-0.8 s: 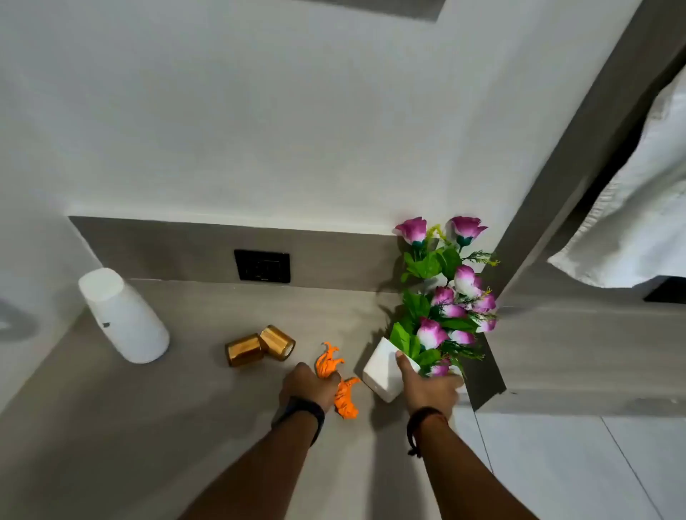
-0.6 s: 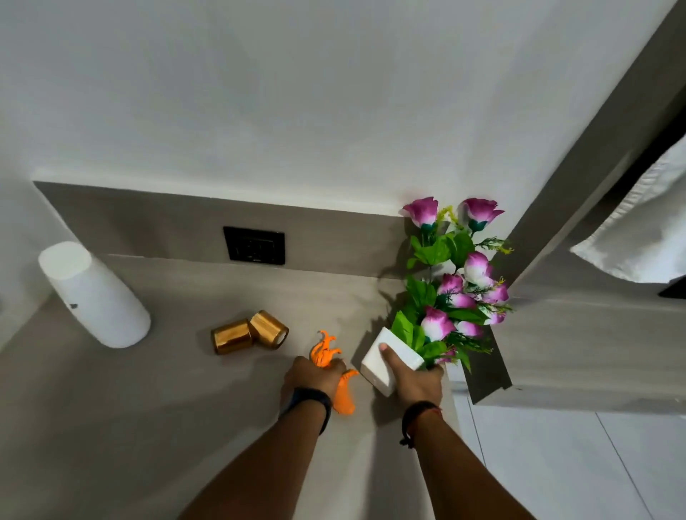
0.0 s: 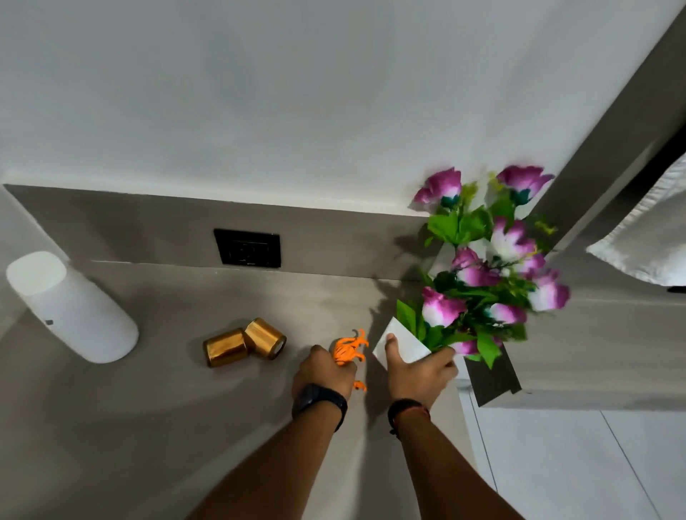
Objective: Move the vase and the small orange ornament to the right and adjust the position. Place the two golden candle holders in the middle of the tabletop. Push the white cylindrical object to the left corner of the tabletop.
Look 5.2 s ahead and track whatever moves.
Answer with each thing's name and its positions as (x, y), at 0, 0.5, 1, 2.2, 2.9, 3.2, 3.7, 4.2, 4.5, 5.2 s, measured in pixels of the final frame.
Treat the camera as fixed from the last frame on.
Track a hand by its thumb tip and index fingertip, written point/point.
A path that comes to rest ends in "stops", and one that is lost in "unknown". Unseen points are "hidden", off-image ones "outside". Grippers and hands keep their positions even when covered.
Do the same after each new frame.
white vase with pink flowers: (456, 298) (418, 287) (434, 301) (439, 308) stops
orange tiger figurine: (348, 354) (352, 336) (352, 339) (348, 357) stops
golden candle holder: (265, 338) (265, 338) (265, 338) (263, 335) (284, 344) stops
white cylindrical air freshener: (75, 309) (75, 309) (75, 309) (75, 309) (75, 309) (75, 309) (80, 300) (74, 251) (71, 238) (74, 246)
left hand: (348, 362)/(337, 370) (357, 344)/(340, 330) (356, 330)/(339, 332) (235, 351)/(227, 333) (246, 362)/(214, 324) (141, 352)/(115, 364) (126, 325)/(65, 311) (110, 279)/(54, 263) (102, 265)/(52, 252) (188, 356)/(163, 322)
right hand: (389, 338)/(433, 350) (382, 345)/(444, 324) (391, 372)/(404, 374) (251, 348)/(264, 330) (255, 350)/(296, 322) (166, 381)/(180, 352) (118, 395)/(153, 342) (116, 384)/(149, 333) (116, 384)/(147, 332) (186, 413)/(205, 388)

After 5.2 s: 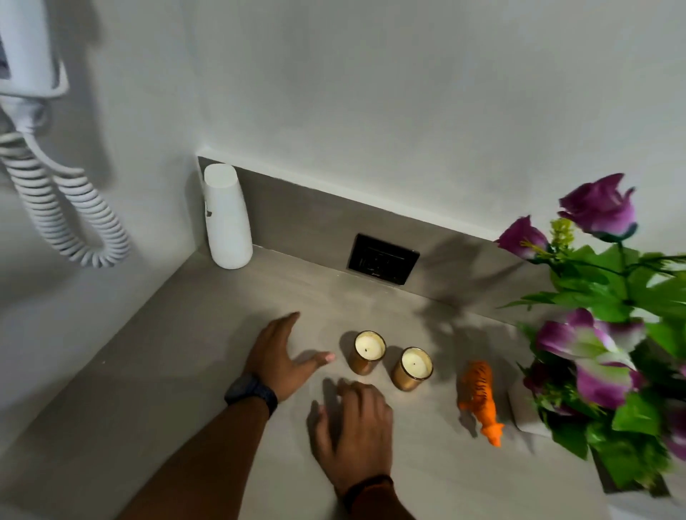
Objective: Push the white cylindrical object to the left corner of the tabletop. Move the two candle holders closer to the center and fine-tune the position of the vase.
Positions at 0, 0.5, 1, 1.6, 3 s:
white vase with pink flowers: (590, 370) (590, 370) (590, 370) (590, 370) (571, 351)
orange tiger figurine: (481, 400) (481, 400) (481, 400) (481, 400) (480, 374)
golden candle holder: (367, 352) (366, 350) (349, 296) (347, 284) (370, 291)
golden candle holder: (412, 368) (412, 367) (407, 317) (405, 301) (420, 306)
left hand: (331, 354)/(297, 312) (382, 371)/(361, 336) (361, 311)/(344, 289) (367, 306)/(325, 267) (491, 364)/(472, 384)
right hand: (318, 411)/(336, 391) (389, 373)/(421, 364) (388, 324)/(414, 314) (386, 310)/(425, 299) (514, 404)/(529, 404)

